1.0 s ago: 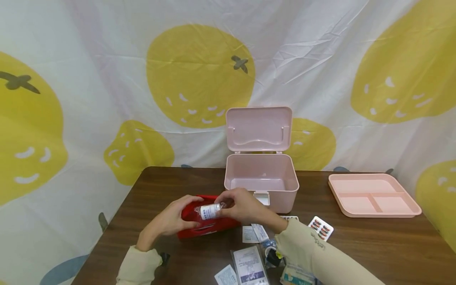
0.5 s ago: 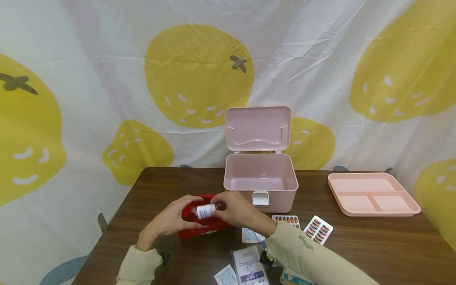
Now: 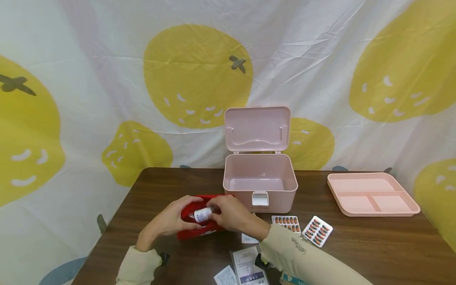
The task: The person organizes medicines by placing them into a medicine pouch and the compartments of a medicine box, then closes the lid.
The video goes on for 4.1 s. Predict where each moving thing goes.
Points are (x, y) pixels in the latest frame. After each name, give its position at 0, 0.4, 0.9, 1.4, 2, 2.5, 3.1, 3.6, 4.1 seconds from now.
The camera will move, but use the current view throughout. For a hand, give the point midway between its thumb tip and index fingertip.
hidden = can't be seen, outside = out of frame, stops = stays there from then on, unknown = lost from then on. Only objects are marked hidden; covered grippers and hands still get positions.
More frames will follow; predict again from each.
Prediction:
right hand: (211, 208) (213, 210) (213, 209) (219, 206) (249, 211) (257, 220) (259, 223) (259, 226) (260, 227)

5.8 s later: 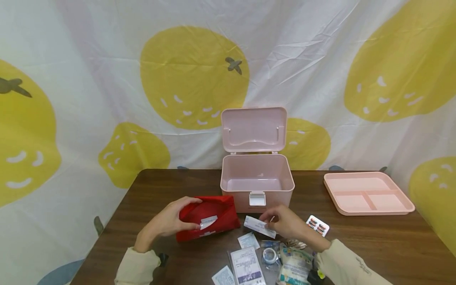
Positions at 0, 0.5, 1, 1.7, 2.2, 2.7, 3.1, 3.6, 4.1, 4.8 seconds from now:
long white adhesive bandage strip: (260, 227) (257, 226) (250, 220) (231, 207) (217, 207) (209, 211) (205, 211) (204, 220) (205, 224) hidden
right hand: (263, 219) (261, 219) (255, 214) (238, 202) (224, 201) (216, 204) (212, 204) (213, 214) (213, 218) (213, 220)

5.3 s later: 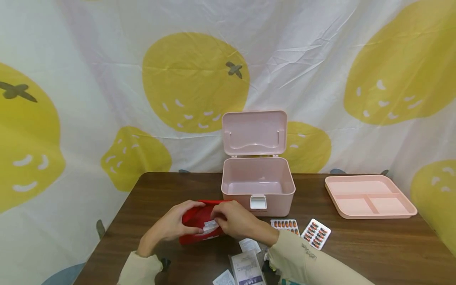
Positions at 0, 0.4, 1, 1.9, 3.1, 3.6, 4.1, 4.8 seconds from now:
small square wipe packet: (249, 245) (249, 245) (249, 245) (250, 245) (249, 245) (249, 244) (251, 239) (248, 233)
right hand: (217, 215) (228, 212) (249, 224) (251, 232) (253, 238) (252, 237) (253, 230) (251, 224)

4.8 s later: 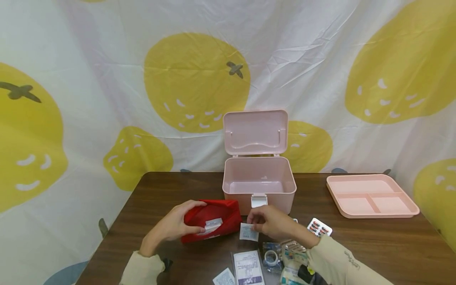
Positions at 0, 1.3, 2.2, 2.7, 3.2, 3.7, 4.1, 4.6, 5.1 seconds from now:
small square wipe packet: (249, 232) (226, 209) (207, 219) (206, 221) (202, 225) hidden hidden hidden hidden
right hand: (252, 223) (230, 203) (213, 211) (213, 213) (215, 213) (217, 214) (221, 211) (222, 228) (222, 258)

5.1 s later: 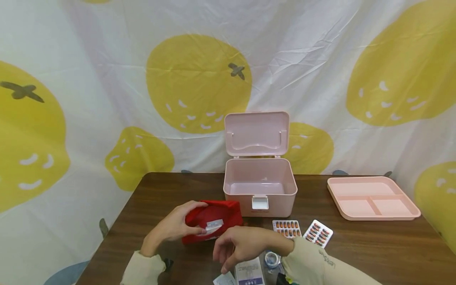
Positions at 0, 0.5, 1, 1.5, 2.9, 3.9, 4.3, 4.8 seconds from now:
small square wipe packet: (224, 279) (224, 279) (220, 279) (220, 278) (220, 261) (214, 218) (210, 222) (209, 225)
right hand: (223, 259) (222, 269) (224, 272) (228, 274) (225, 249) (219, 210) (216, 214) (216, 217)

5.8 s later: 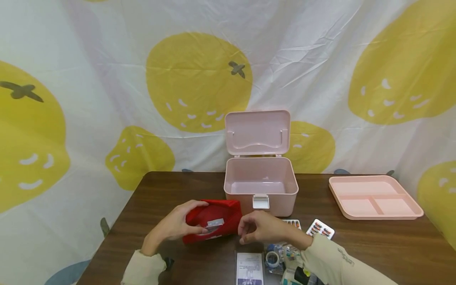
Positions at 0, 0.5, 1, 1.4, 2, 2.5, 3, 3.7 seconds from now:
white dressing pack with purple stripe: (249, 271) (249, 271) (250, 271) (250, 271) (249, 264) (243, 238) (231, 211) (210, 211)
right hand: (243, 234) (247, 244) (248, 251) (248, 252) (248, 244) (247, 217) (240, 200) (222, 206)

